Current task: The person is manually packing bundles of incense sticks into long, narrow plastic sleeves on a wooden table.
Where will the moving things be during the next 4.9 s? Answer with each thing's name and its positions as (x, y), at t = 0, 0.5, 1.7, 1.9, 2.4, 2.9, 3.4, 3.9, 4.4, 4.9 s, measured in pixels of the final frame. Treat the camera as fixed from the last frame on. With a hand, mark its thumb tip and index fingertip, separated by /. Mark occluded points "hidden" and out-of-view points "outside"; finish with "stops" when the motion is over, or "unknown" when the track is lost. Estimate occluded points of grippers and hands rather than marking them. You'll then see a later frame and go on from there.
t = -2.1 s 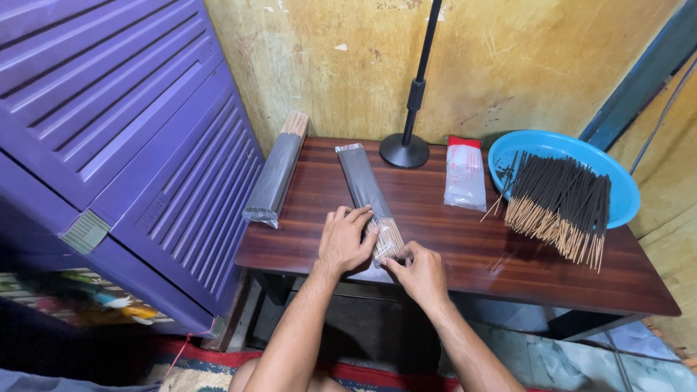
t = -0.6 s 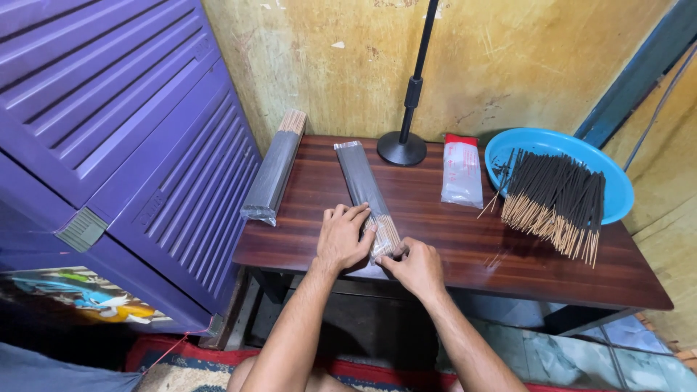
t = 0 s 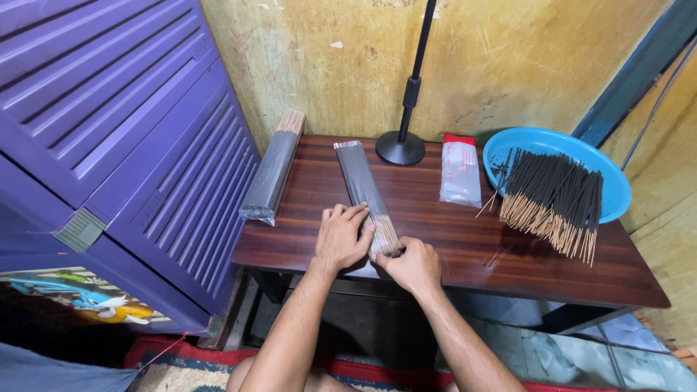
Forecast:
black incense stick: (497, 191) (497, 191) (497, 191) (497, 191) (497, 191) (497, 191) (497, 188) (431, 228) (370, 253) (377, 253)
left hand: (372, 229)/(367, 212) (373, 229)/(368, 211) (372, 229)/(368, 213) (373, 229)/(368, 212) (373, 229)/(369, 212) (374, 229)/(369, 213) (374, 228)/(368, 213) (373, 231)/(373, 217) (367, 231)/(369, 218) (380, 242)/(380, 241)
right hand: (376, 261)/(393, 262) (376, 263)/(393, 261) (378, 264)/(396, 262) (380, 263)/(397, 262) (382, 263)/(397, 262) (463, 233)/(458, 238) (473, 216)/(470, 214) (430, 259)/(425, 253) (391, 300)/(384, 297) (381, 298)/(379, 291)

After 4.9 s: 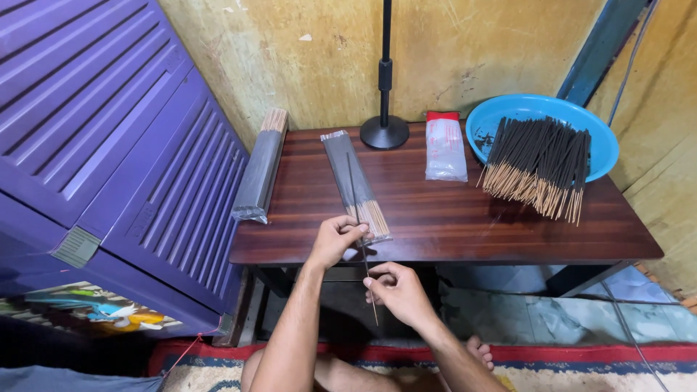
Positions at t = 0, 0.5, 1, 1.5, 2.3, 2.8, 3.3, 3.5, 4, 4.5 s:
black incense stick: (362, 240) (369, 248) (366, 254) (371, 264) (383, 289) (404, 311) (395, 307) (390, 305) (383, 306) (383, 307)
left hand: (364, 229)/(365, 228) (364, 228)/(367, 228) (358, 221)/(367, 222) (366, 230)/(369, 230) (357, 223)/(362, 221) (362, 250)/(364, 229) (361, 242)/(364, 238) (365, 242)/(356, 242) (369, 256)/(359, 269) (367, 257)/(358, 269)
right hand: (370, 282)/(369, 276) (370, 280)/(368, 278) (374, 279)/(367, 284) (374, 277)/(367, 279) (376, 272)/(369, 276) (403, 303)/(396, 310) (390, 291)/(384, 298) (383, 284)/(376, 289) (371, 278)/(365, 281) (373, 281)/(369, 286)

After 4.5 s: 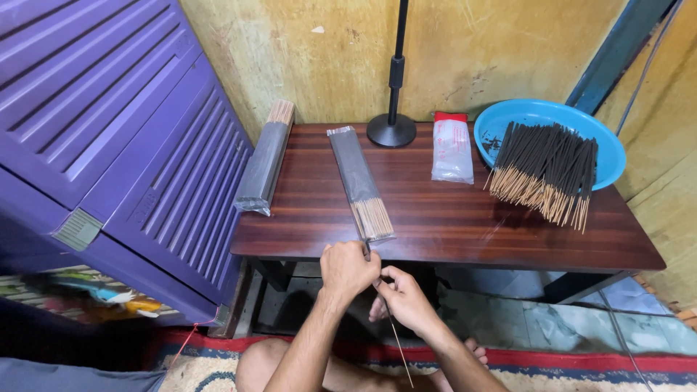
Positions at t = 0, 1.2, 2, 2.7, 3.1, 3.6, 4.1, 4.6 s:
black incense stick: (386, 305) (377, 263) (366, 240) (359, 218) (351, 201) hidden hidden hidden
left hand: (371, 254)/(361, 265) (360, 211)/(358, 189) stops
right hand: (376, 278)/(371, 283) (374, 260)/(372, 249) (371, 253)/(378, 250) (373, 255)/(377, 251) (371, 248)/(364, 242) (365, 242)/(377, 213) (367, 241)/(385, 207) (366, 242)/(385, 205)

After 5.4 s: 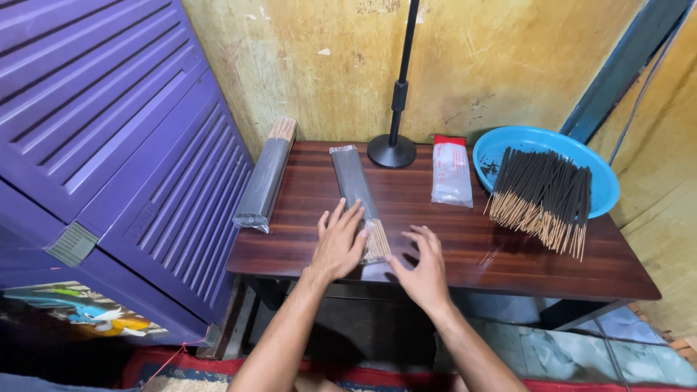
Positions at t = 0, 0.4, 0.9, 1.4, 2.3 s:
black incense stick: (495, 182) (495, 182) (495, 182) (495, 182) (454, 194)
left hand: (367, 235)/(366, 213) (476, 355)/(487, 364) (486, 353)/(500, 367) (482, 205)/(467, 213) (440, 268)/(437, 271)
right hand: (390, 260)/(405, 236) (460, 246)/(466, 242) (491, 243)/(496, 239) (507, 240)/(510, 248) (442, 257)/(444, 249)

